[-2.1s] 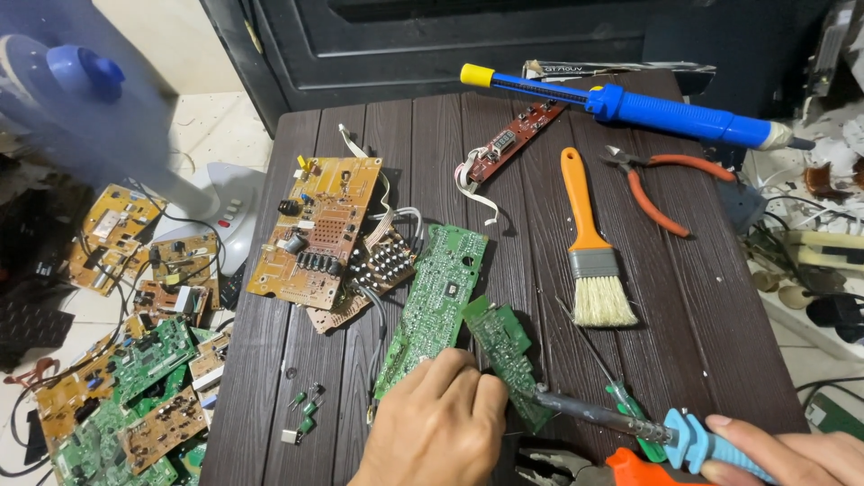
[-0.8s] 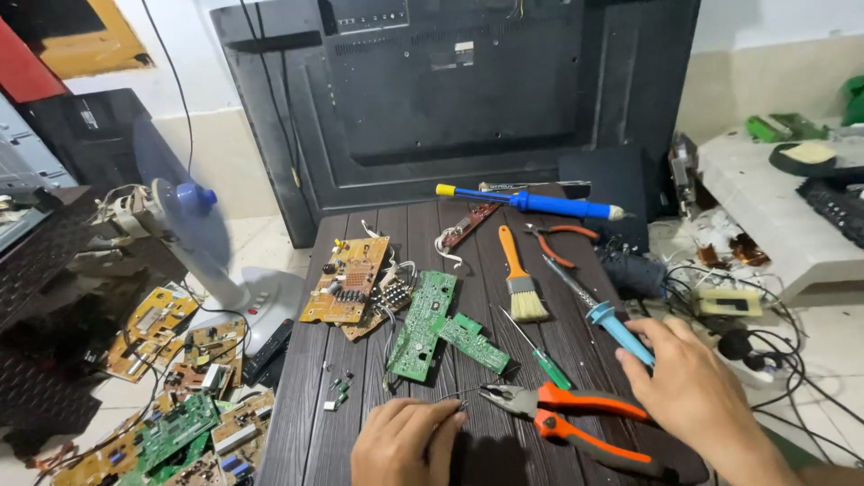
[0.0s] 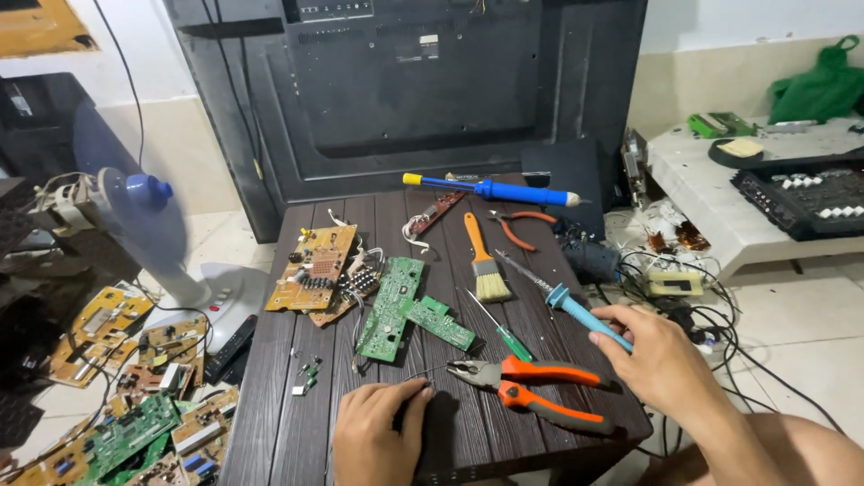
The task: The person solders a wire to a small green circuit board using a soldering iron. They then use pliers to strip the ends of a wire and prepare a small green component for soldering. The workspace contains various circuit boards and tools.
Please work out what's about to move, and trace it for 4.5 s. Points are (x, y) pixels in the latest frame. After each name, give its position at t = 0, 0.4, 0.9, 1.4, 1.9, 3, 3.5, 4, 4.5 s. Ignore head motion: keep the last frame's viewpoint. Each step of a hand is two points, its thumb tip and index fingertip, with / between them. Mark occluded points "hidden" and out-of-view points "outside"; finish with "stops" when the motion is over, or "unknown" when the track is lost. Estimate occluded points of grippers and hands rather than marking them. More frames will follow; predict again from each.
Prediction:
orange and grey combination pliers: (513, 381) (513, 381) (524, 380) (543, 421) (543, 430) (518, 406) (519, 402) (515, 409) (509, 402)
tiny black component with metal legs: (428, 385) (427, 382) (423, 393) (438, 414) (449, 411) (449, 362) (452, 356) (445, 360) (442, 361)
left hand: (428, 392)/(422, 384) (424, 390)/(419, 386) (424, 394)/(418, 394) (437, 413)/(430, 416) (452, 414)/(440, 416) (450, 366)/(446, 363) (453, 360)/(449, 352) (449, 367)/(439, 358) (447, 365)/(438, 357)
right hand: (594, 335)/(592, 318) (530, 402)/(534, 341) (535, 414)/(545, 370) (538, 458)/(527, 433) (538, 459)/(538, 440) (524, 414)/(499, 411) (520, 406)/(503, 404) (518, 422)/(502, 408) (512, 413)/(497, 403)

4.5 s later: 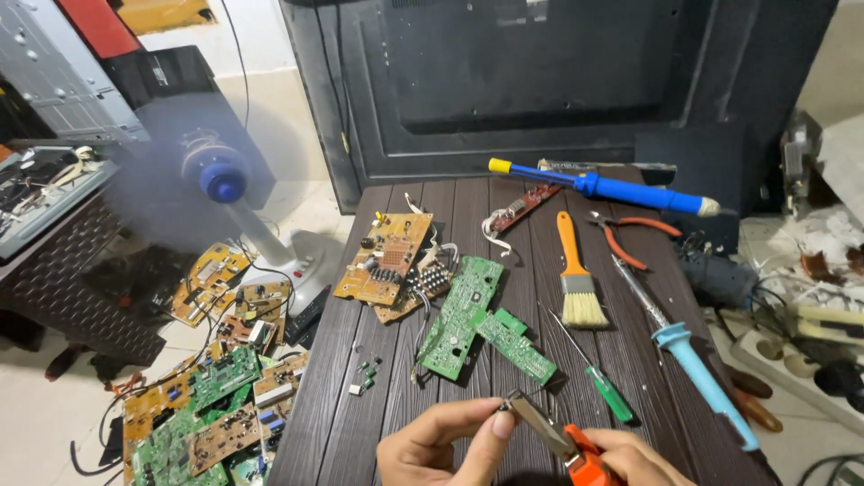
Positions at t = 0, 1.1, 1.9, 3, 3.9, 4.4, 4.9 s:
orange and grey combination pliers: (583, 459) (580, 456) (583, 450) (588, 443) (603, 445) (593, 445) (587, 446)
tiny black component with metal legs: (505, 405) (502, 400) (508, 397) (523, 423) (524, 437) (513, 435) (523, 442)
left hand: (510, 411)/(501, 399) (505, 407)/(500, 399) (511, 406)/(502, 404) (524, 431)/(519, 431) (529, 445)/(515, 454) (488, 485)/(514, 453) outside/(517, 464)
right hand: (587, 479)/(568, 458) (586, 466)/(565, 459) (590, 457)/(589, 469) (606, 484)/(596, 437) (639, 475)/(628, 420) (620, 480)/(604, 431) (616, 468)/(598, 416)

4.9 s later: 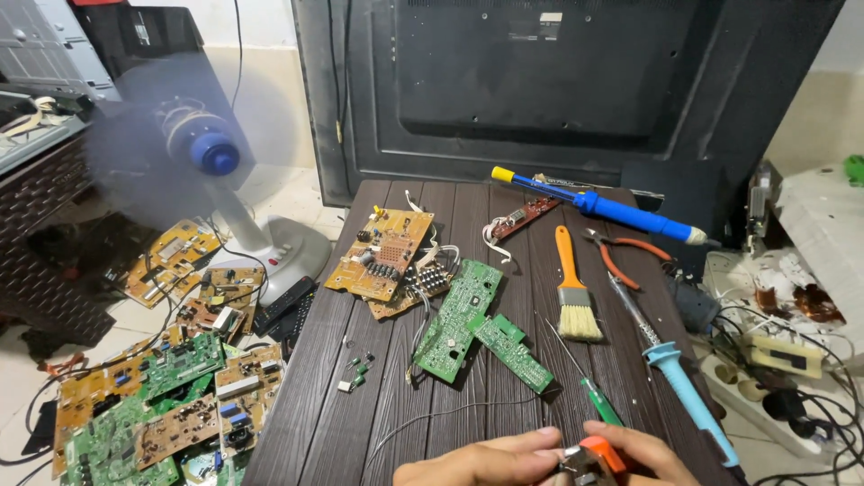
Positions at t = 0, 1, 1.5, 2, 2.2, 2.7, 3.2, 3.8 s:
orange and grey combination pliers: (594, 460) (606, 473) (616, 474) (608, 473) (610, 476) (603, 475) (561, 463) (546, 437)
tiny black component with metal legs: (562, 454) (577, 484) outside hidden hidden hidden hidden (510, 406)
left hand: outside/(555, 476) outside outside/(570, 473) outside/(566, 462) outside/(565, 457) outside/(561, 459) outside/(474, 405) (506, 410)/(509, 393)
right hand: (610, 484)/(595, 432) outside outside/(625, 454) outside/(610, 476) outside/(610, 478) outside (579, 475)/(568, 473) (577, 385)/(575, 370)

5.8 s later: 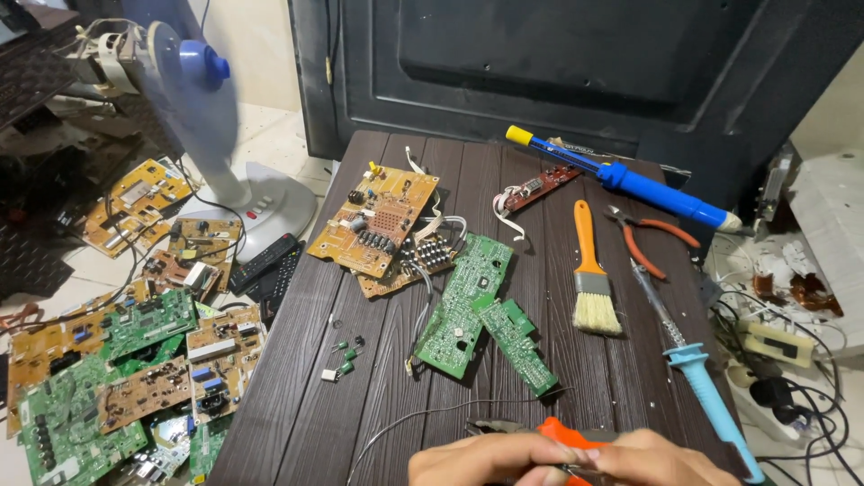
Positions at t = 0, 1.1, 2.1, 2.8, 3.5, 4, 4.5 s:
green-handled screwdriver: (587, 471) hidden outside outside outside outside outside
tiny black component with metal legs: (564, 467) hidden hidden hidden (519, 446) (569, 475) (555, 465)
left hand: (567, 463)/(572, 451) outside (488, 454)/(493, 439) outside (510, 453)/(515, 425) (573, 484)/(564, 456) (551, 465)/(547, 448)
right hand: (604, 468)/(583, 472) outside outside outside/(715, 483) outside/(665, 449) outside outside

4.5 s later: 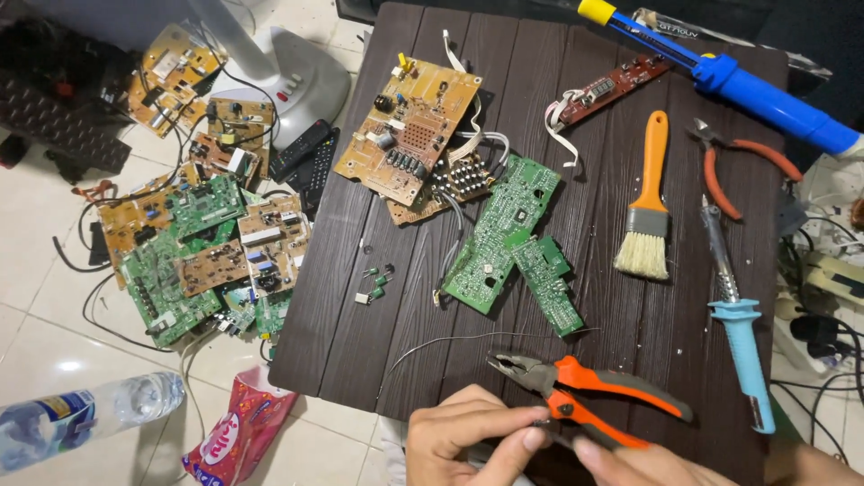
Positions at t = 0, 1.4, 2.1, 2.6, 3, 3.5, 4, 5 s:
green-handled screwdriver: (567, 440) (611, 424) (584, 413) (549, 386) (540, 382) (562, 375) (544, 392) (518, 409)
tiny black component with metal legs: (547, 425) (498, 380) (499, 373) (500, 366) (494, 365) (498, 369) (497, 371) hidden
left hand: (543, 424)/(543, 409) (493, 382)/(494, 365) (496, 369)/(493, 364) (478, 371)/(497, 360) (478, 364)/(492, 356) (489, 369)/(492, 364) (489, 364)/(494, 360) (485, 367)/(487, 371)
right hand: (614, 461)/(593, 442) (607, 410)/(583, 397) (594, 415)/(587, 418) (543, 378)/(529, 365) (538, 381)/(521, 366) (542, 380)/(535, 362) (529, 387)/(520, 373) (516, 388)/(503, 370)

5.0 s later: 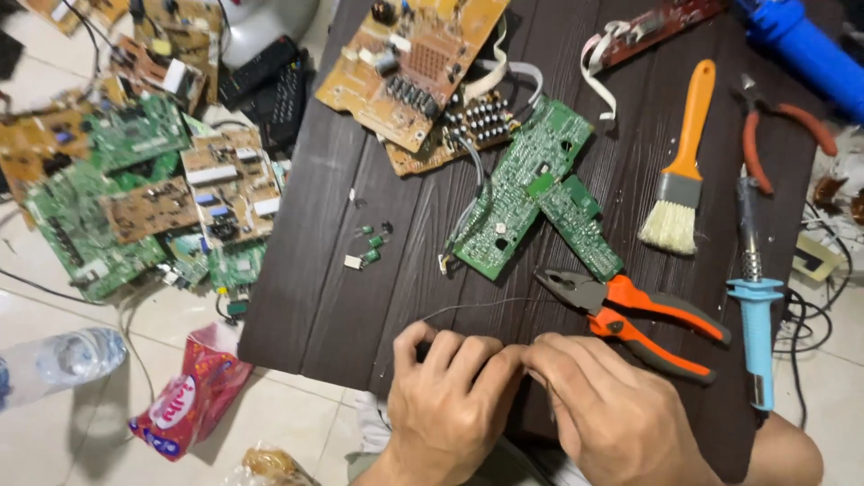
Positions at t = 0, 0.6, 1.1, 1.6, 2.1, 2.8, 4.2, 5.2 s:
green-handled screwdriver: (551, 398) (631, 424) (595, 393) (596, 393) (591, 398) (614, 413) (632, 411) (619, 378)
tiny black component with metal legs: hidden (535, 367) (545, 387) (544, 386) (544, 389) (571, 406) (602, 404) (587, 422)
left hand: (519, 353)/(518, 355) (529, 362)/(523, 359) (540, 379)/(533, 378) (533, 382)/(525, 380) (538, 389)/(531, 387) (567, 402)/(564, 402) (606, 404)/(594, 405) (587, 426)/(569, 410)
right hand: (550, 375)/(532, 353) (617, 414)/(592, 412) (558, 385)/(558, 379) (557, 393)/(562, 380) (556, 392)/(563, 385) (571, 406)/(579, 398) (616, 407)/(610, 400) (635, 361)/(660, 327)

